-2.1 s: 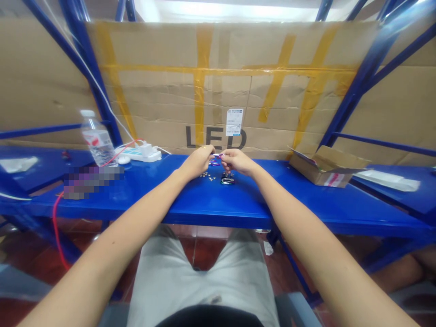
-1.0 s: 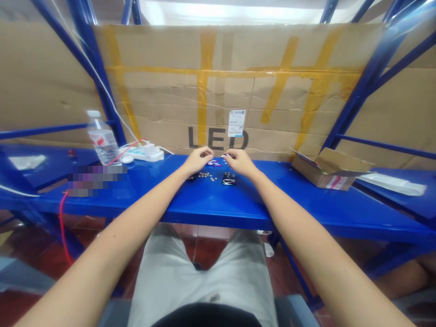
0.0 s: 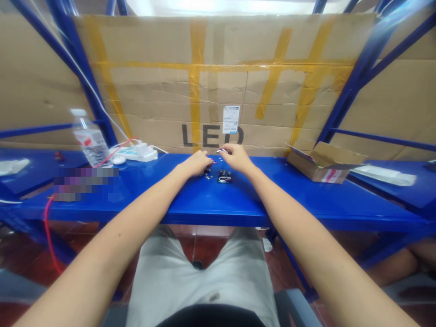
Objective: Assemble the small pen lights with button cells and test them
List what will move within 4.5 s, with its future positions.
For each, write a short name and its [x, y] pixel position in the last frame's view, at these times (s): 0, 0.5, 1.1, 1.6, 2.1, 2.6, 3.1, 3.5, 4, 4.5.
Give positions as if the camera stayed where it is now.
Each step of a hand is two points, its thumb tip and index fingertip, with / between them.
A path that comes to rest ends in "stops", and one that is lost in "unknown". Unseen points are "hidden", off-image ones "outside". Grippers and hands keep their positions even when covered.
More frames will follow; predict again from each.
purple pen light barrel: [208, 167] [200, 162] [205, 157] [206, 155] [203, 151] [204, 153] [206, 155] [204, 154] [201, 154] [199, 153]
pink and silver pen light head: [220, 151] [221, 152] [214, 158] [214, 156] [216, 153] [218, 155] [217, 161] [219, 162] [223, 175] [223, 176]
left hand: [205, 166]/[209, 168] [199, 163]/[204, 164] [214, 162]/[212, 158] [215, 159]/[212, 154] [214, 155]/[211, 153] [215, 156]/[212, 156] [216, 160]/[216, 159] [215, 159]/[209, 159] [213, 158]/[211, 157] [209, 158]/[209, 157]
right hand: [220, 151]/[219, 155] [219, 153]/[219, 158] [213, 157]/[221, 164] [211, 155]/[218, 155] [213, 153]/[219, 150] [216, 153]/[218, 154] [216, 162]/[218, 163] [219, 163]/[221, 161] [225, 172]/[226, 173] [225, 177]/[225, 175]

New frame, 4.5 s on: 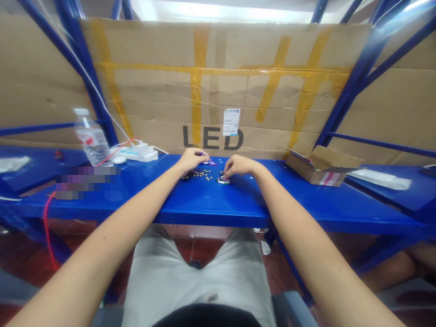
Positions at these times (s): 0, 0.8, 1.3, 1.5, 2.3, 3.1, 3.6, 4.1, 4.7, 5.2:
purple pen light barrel: [200, 154] [212, 165] hidden hidden hidden hidden hidden hidden hidden hidden
purple pen light barrel: hidden hidden hidden hidden hidden hidden hidden hidden [197, 162] [209, 158]
pink and silver pen light head: hidden hidden hidden hidden hidden hidden hidden hidden [203, 162] [215, 158]
left hand: [209, 159]/[209, 158] [216, 169]/[217, 171] [184, 160]/[184, 159] [175, 170]/[174, 167] [191, 175]/[194, 172] [189, 176]/[190, 173] [190, 176]/[189, 174] [192, 164]/[195, 163] [200, 163]/[199, 165] [206, 156]/[206, 156]
right hand: [225, 179]/[225, 176] [226, 166]/[232, 170] [227, 163]/[230, 167] [227, 164]/[229, 168] [226, 165]/[228, 169] [226, 166]/[229, 170] [226, 166]/[229, 170] [226, 165]/[229, 169] [226, 164]/[228, 168] [218, 158]/[218, 158]

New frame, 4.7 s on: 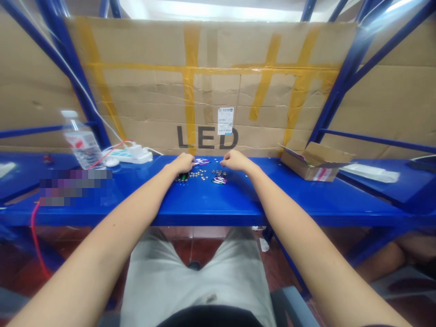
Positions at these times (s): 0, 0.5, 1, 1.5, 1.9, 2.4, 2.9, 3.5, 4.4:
purple pen light barrel: [193, 163] [204, 158] [206, 161] [207, 162] [204, 163] [198, 161] [196, 166] [192, 165] [203, 158]
pink and silver pen light head: [199, 162] [210, 158] [213, 161] [213, 159] [212, 156] [215, 154] [215, 154] [215, 154] [212, 158]
left hand: [196, 163]/[195, 165] [202, 156]/[202, 156] [209, 161]/[207, 164] [211, 161]/[207, 167] [211, 158]/[212, 162] [200, 164]/[202, 165] [193, 169]/[199, 171] [188, 168]/[194, 170] [210, 159]/[210, 158]
right hand: [222, 163]/[223, 167] [213, 158]/[214, 158] [211, 162]/[217, 166] [213, 160]/[213, 165] [213, 155]/[212, 162] [215, 153]/[218, 161] [215, 154]/[217, 161] [215, 154]/[218, 161] [206, 162]/[216, 165]

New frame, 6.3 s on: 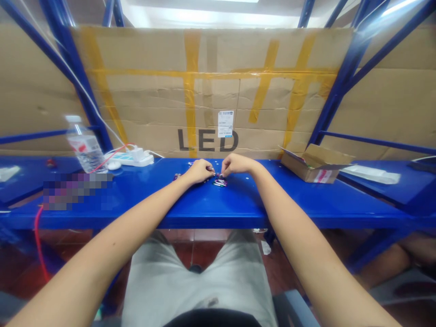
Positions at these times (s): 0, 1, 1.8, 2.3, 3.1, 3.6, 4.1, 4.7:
purple pen light barrel: [208, 169] [166, 178] hidden hidden hidden hidden hidden hidden
violet-blue pen light barrel: hidden hidden hidden [195, 163] [207, 159] [206, 161] [198, 162] [196, 171]
violet and silver pen light head: hidden hidden hidden [201, 163] [213, 158] [213, 160] stops
left hand: [213, 174]/[214, 175] [176, 174]/[173, 172] [176, 168]/[176, 168] [196, 162]/[198, 164] [210, 160]/[210, 159] [207, 160]/[207, 165] [197, 161]/[201, 162] [191, 174]/[196, 176]
right hand: [225, 176]/[223, 175] [220, 166]/[223, 169] [219, 167]/[223, 171] [220, 167]/[224, 171] [211, 163]/[208, 163] [212, 162]/[217, 163] [213, 162]/[216, 166] [212, 164]/[214, 167]

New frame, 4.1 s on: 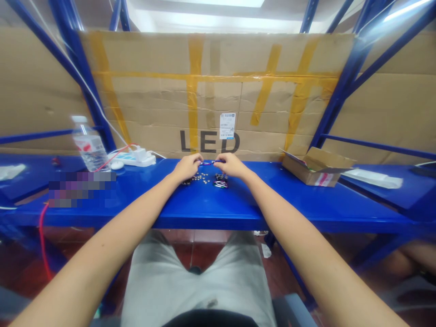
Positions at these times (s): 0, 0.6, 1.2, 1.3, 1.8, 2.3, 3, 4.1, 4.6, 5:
violet-blue pen light barrel: [200, 163] [198, 172] [196, 170] [196, 170] [195, 169] [190, 168] [179, 167] [169, 178] hidden hidden
left hand: [199, 162]/[202, 164] [193, 175]/[197, 177] [195, 174]/[195, 176] [196, 173]/[196, 176] [199, 173]/[199, 175] [193, 173]/[192, 174] [177, 171]/[181, 172] [172, 175]/[170, 174] [213, 165]/[212, 163] [210, 162]/[208, 161]
right hand: [215, 163]/[217, 167] [214, 165]/[216, 168] [214, 165]/[216, 168] [214, 165]/[216, 168] [214, 165]/[215, 168] [214, 165]/[215, 168] [214, 165]/[215, 168] [213, 166]/[214, 170] [212, 164]/[216, 169] [213, 161]/[211, 160]

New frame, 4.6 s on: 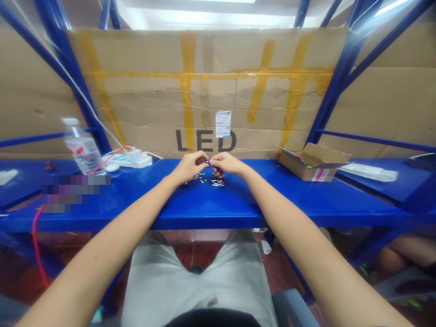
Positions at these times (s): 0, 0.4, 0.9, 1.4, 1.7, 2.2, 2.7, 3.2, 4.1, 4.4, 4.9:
violet and silver pen light head: [208, 162] [207, 159] [208, 157] [209, 157] [216, 154] stops
left hand: [209, 165]/[209, 163] [206, 161]/[205, 160] [207, 156]/[204, 157] [205, 156]/[203, 156] [202, 162]/[205, 159] [212, 174]/[212, 175] [214, 174]/[215, 176] [214, 177]/[214, 178] [213, 173]/[214, 176] [212, 176]/[214, 176] [212, 178]/[212, 179]
right hand: [208, 163]/[213, 168] [210, 160]/[207, 159] [211, 155]/[210, 157] [208, 161]/[209, 157] [217, 155]/[215, 158] [218, 156]/[221, 157] stops

